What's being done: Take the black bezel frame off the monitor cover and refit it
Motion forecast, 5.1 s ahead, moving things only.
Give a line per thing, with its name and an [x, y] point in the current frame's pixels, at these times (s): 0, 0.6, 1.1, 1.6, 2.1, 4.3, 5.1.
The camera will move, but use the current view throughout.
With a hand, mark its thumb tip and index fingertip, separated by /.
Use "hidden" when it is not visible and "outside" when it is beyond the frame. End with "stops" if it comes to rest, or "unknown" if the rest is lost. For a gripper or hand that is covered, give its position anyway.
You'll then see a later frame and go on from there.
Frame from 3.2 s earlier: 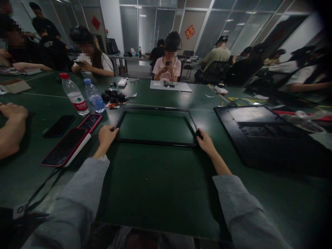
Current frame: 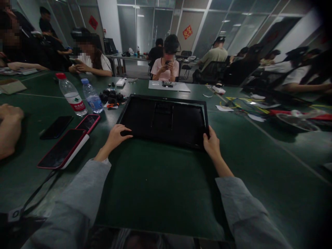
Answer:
black bezel frame: [164, 120] [163, 121] [162, 123] [162, 123] [163, 126] [280, 117] [172, 110]
black monitor back cover: [164, 122] [163, 123] [162, 124] [162, 124] [163, 127] [271, 136] [271, 136]
left hand: [132, 136]/[131, 131] [124, 128]/[121, 121] [120, 127]/[118, 125] [120, 127]/[119, 126] [120, 125]/[118, 129] [112, 129]/[110, 130] [119, 123]/[113, 117]
right hand: [204, 134]/[207, 124] [204, 134]/[205, 128] [204, 133]/[206, 127] [202, 132]/[205, 127] [202, 133]/[203, 127] [274, 151]/[309, 151] [217, 130]/[226, 120]

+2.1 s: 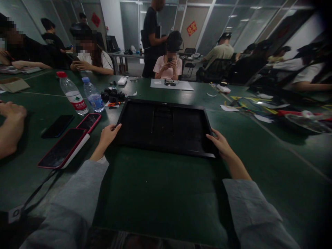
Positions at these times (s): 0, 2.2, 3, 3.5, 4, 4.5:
black bezel frame: [165, 127] [291, 118] [174, 110] [158, 125] stops
black monitor back cover: [165, 127] [281, 139] stops
left hand: [120, 125]/[119, 129] [113, 129]/[111, 129] [120, 123]/[114, 116] [117, 127]/[116, 124] [117, 130]/[117, 126] [124, 129]/[120, 124]
right hand: [205, 134]/[207, 128] [284, 154]/[323, 156] [222, 131]/[232, 121] [200, 135]/[202, 131] stops

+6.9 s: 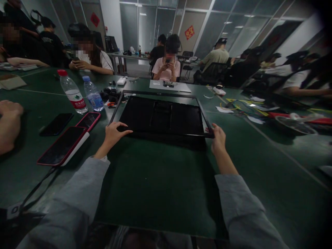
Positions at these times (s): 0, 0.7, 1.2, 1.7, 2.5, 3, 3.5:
black bezel frame: [161, 114] [163, 118] [163, 120] [162, 121] [161, 121] [160, 121] [162, 129]
black monitor back cover: [163, 120] [163, 120] [163, 120] [162, 122] [161, 121] [161, 122] [162, 130]
left hand: [131, 131]/[126, 127] [133, 135]/[131, 131] [128, 127]/[127, 121] [121, 125]/[119, 121] [119, 124]/[118, 122] [121, 126]/[118, 122] [119, 124]/[116, 131]
right hand: [214, 124]/[210, 123] [201, 133]/[204, 125] [201, 136]/[204, 128] [200, 134]/[203, 128] [201, 134]/[203, 127] [201, 134]/[202, 126] [203, 136]/[203, 131]

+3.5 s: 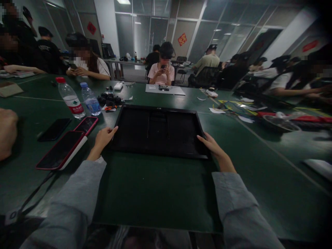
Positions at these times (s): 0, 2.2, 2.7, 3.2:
black bezel frame: [158, 131] [265, 115] [204, 107] [161, 116]
black monitor back cover: [158, 131] [257, 136] stops
left hand: [117, 128]/[114, 134] [109, 127]/[110, 129] [111, 126]/[109, 121] [111, 124]/[113, 125]
right hand: [196, 136]/[197, 131] [268, 149]/[300, 144] [219, 130]/[238, 119] [198, 130]/[206, 120]

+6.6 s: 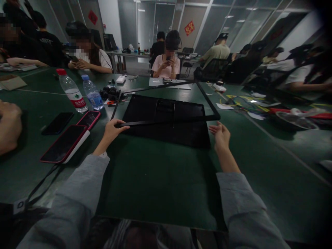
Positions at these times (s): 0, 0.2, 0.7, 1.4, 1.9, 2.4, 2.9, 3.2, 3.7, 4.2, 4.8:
black bezel frame: [166, 104] [164, 113] [166, 116] [165, 118] [165, 119] [163, 118] [163, 118] [164, 119] [164, 118] [160, 117] [161, 117]
left hand: [129, 127]/[124, 124] [133, 130]/[129, 126] [133, 133]/[132, 129] [133, 130]/[132, 126] [123, 125]/[124, 118] unknown
right hand: [218, 123]/[214, 122] [207, 123]/[208, 121] [207, 133]/[210, 124] [206, 134]/[208, 127] [205, 134]/[207, 126] [205, 132]/[207, 124] [205, 133]/[207, 125] [205, 133]/[206, 125] [205, 132]/[207, 125] [200, 126]/[203, 123] [201, 128]/[202, 124]

